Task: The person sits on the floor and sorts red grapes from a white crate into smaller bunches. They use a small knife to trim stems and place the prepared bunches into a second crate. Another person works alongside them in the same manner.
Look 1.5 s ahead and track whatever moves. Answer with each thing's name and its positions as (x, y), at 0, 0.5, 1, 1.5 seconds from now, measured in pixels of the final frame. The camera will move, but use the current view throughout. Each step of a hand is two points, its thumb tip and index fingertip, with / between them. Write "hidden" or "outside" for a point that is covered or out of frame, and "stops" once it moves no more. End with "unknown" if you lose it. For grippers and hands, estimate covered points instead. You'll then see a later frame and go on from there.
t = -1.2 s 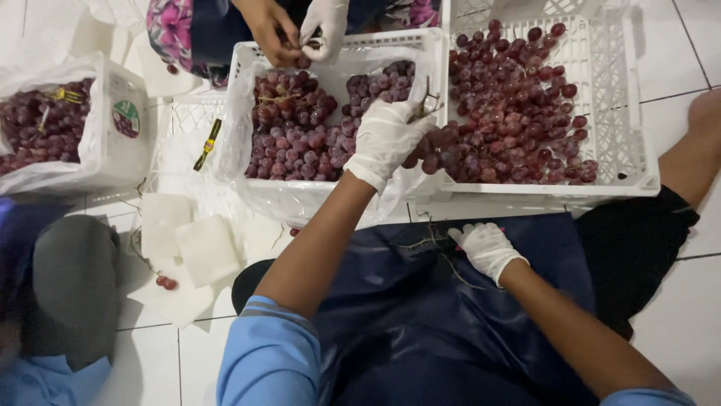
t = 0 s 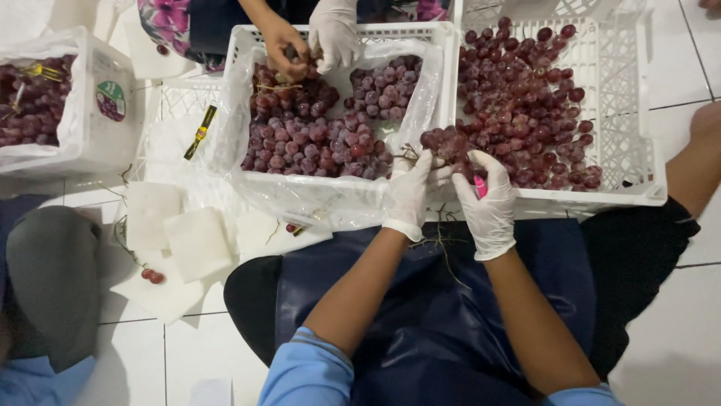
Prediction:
bunch of red grapes: (448, 149) (451, 165) (451, 165) (452, 175)
small knife with pink handle: (480, 185) (506, 167) (484, 178) (488, 174)
left hand: (434, 150)/(434, 156) (431, 186)/(427, 185) (446, 169)/(441, 164) (438, 174)/(436, 172)
right hand: (454, 175)/(474, 151) (483, 156)/(483, 144) (450, 184)/(456, 159) (465, 185)/(465, 171)

